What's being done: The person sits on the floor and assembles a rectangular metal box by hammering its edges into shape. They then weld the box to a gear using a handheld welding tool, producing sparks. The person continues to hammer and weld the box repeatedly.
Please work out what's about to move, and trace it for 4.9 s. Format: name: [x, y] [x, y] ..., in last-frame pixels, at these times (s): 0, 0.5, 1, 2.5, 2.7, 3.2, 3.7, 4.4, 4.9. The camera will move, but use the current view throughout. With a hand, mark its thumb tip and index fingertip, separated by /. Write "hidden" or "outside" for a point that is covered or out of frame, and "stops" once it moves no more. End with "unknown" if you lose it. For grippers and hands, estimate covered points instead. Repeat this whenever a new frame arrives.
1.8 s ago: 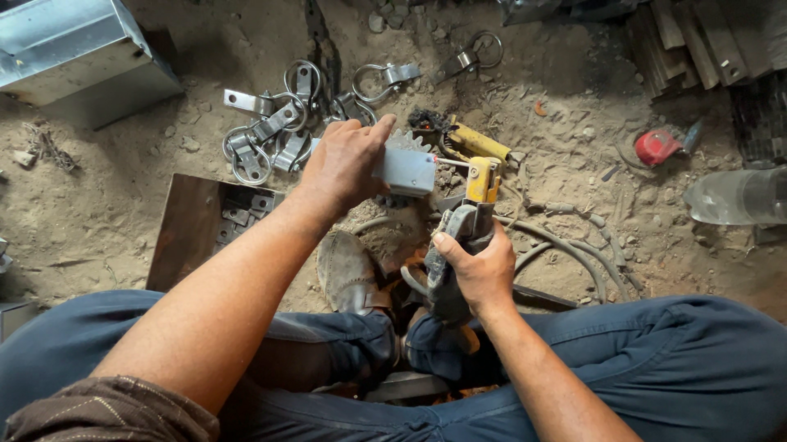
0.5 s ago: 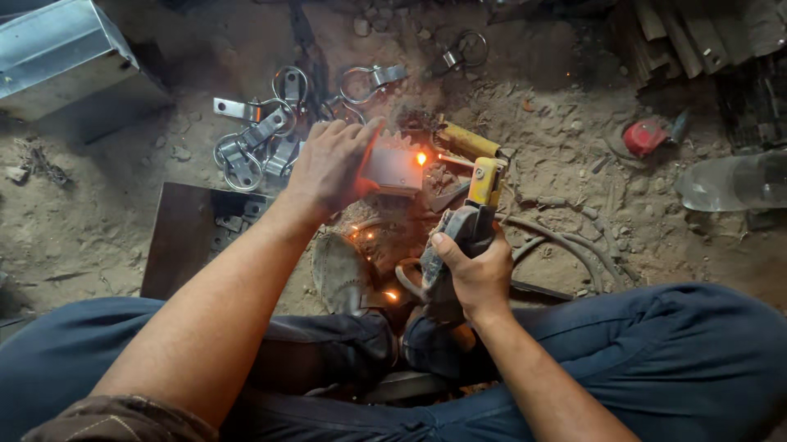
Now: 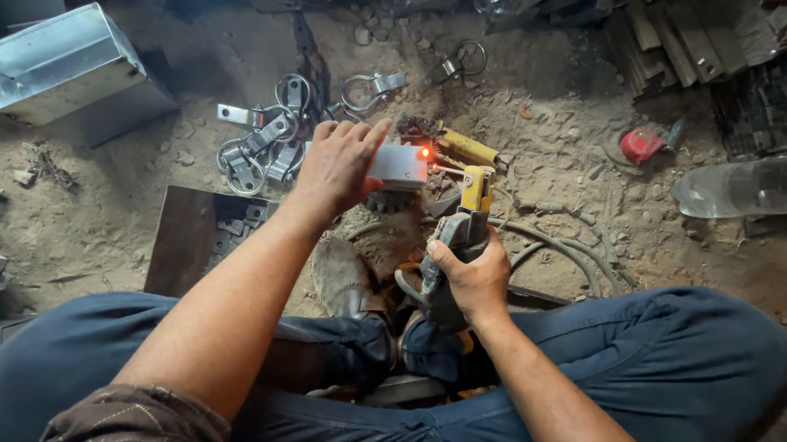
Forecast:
rectangular sheet-metal box: [381, 165] [377, 168] [377, 168] [377, 168] [377, 168] [377, 168] [377, 168] [377, 168] [392, 139]
yellow and black welding electrode holder: [465, 233] [460, 233] hidden [463, 241] [462, 240] [460, 240] [462, 240] [482, 221] [479, 196]
left hand: [378, 189]/[385, 118] [377, 124]/[376, 63] [390, 114]/[394, 57] [372, 106]/[392, 64] [373, 106]/[393, 65] [378, 105]/[392, 62] [372, 107]/[387, 67] [380, 152]/[386, 94] [373, 146]/[380, 129]
right hand: [431, 244]/[453, 228] [427, 243]/[451, 231] [432, 253]/[439, 242] [433, 248]/[450, 238] [431, 249]/[446, 241] [432, 250]/[447, 242] [435, 255]/[444, 248] [458, 219]/[470, 208] [456, 192]/[462, 191]

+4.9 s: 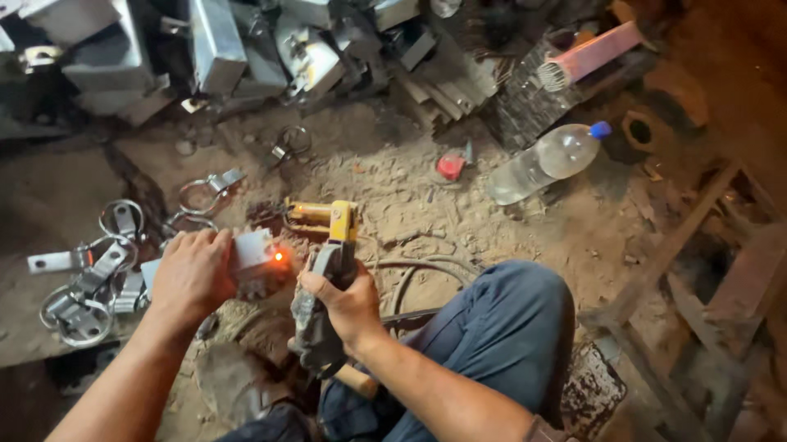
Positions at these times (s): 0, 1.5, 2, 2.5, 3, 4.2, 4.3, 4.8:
rectangular sheet-metal box: [234, 255] [234, 273] [237, 272] [239, 270] [246, 270] [233, 263] [233, 262] [209, 261]
yellow and black welding electrode holder: [330, 270] [332, 281] [335, 282] [334, 281] [323, 291] [321, 305] [323, 304] [381, 174]
left hand: [229, 264]/[230, 247] [236, 288]/[233, 260] [235, 284]/[234, 262] [242, 284]/[234, 260] [255, 276]/[241, 263] [238, 264]/[250, 269] [248, 269]/[259, 278] [286, 261]/[291, 242]
right hand: [308, 275]/[315, 271] [310, 284]/[315, 287] [311, 284]/[316, 287] [313, 282]/[316, 287] [325, 281]/[326, 280] [325, 282]/[327, 280] [325, 281]/[326, 278] [376, 171]/[379, 171]

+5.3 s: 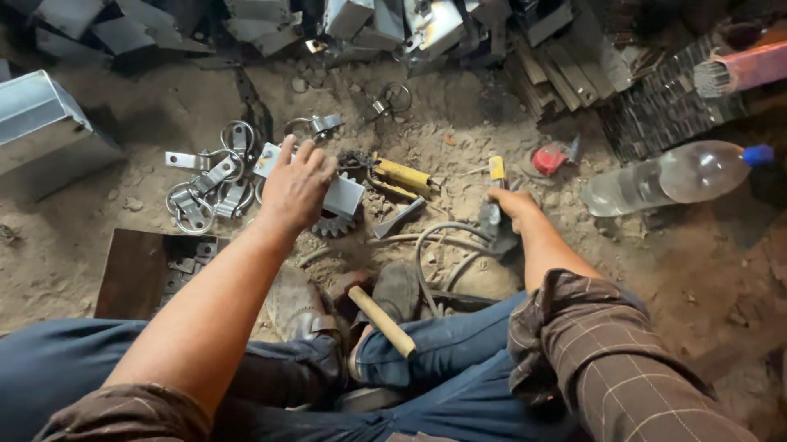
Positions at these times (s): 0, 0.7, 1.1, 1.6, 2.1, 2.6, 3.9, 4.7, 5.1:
rectangular sheet-metal box: [314, 182] [328, 199] [322, 209] [328, 235] [335, 245] [338, 249] [301, 192] [299, 194] [307, 199]
yellow and black welding electrode holder: [498, 206] [480, 231] stops
wooden-handled hammer: [374, 313] [374, 313] [377, 299] [392, 272] [372, 237] [348, 243] [402, 208] [372, 220] [390, 225]
left hand: [317, 186]/[332, 158] [312, 172]/[321, 176] [309, 189]/[309, 191] [309, 211]/[309, 211] [316, 227]/[319, 221] [317, 229]/[320, 220] [319, 194]/[320, 174] [319, 194]/[319, 175] [315, 194]/[321, 181]
right hand: [486, 197]/[491, 203] [472, 196]/[472, 192] [387, 307]/[392, 292] [395, 274]/[397, 282] [389, 236]/[395, 243] [370, 246]/[380, 253] [417, 209]/[409, 217] [377, 218]/[390, 240] [391, 217]/[399, 242]

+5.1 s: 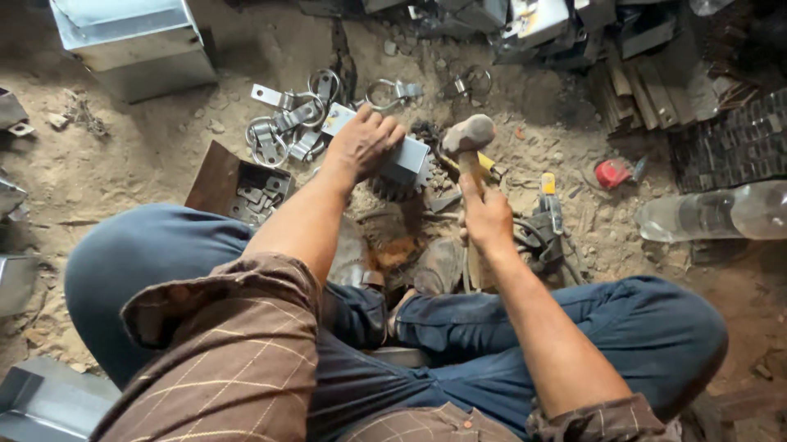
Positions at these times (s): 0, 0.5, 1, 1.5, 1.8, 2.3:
rectangular sheet-metal box: [378, 145] [380, 203] [382, 199] [384, 142] stops
wooden-handled hammer: [471, 178] [459, 190] [440, 187] [485, 164] [458, 194] [452, 193]
left hand: [386, 142]/[394, 131] [366, 181]/[370, 177] [367, 178]/[371, 171] [402, 141]/[405, 125] stops
right hand: [463, 177]/[460, 204] [459, 188]/[466, 219] [435, 189]/[445, 208] [488, 162]/[478, 194] [462, 190]/[451, 218] [451, 183]/[444, 213]

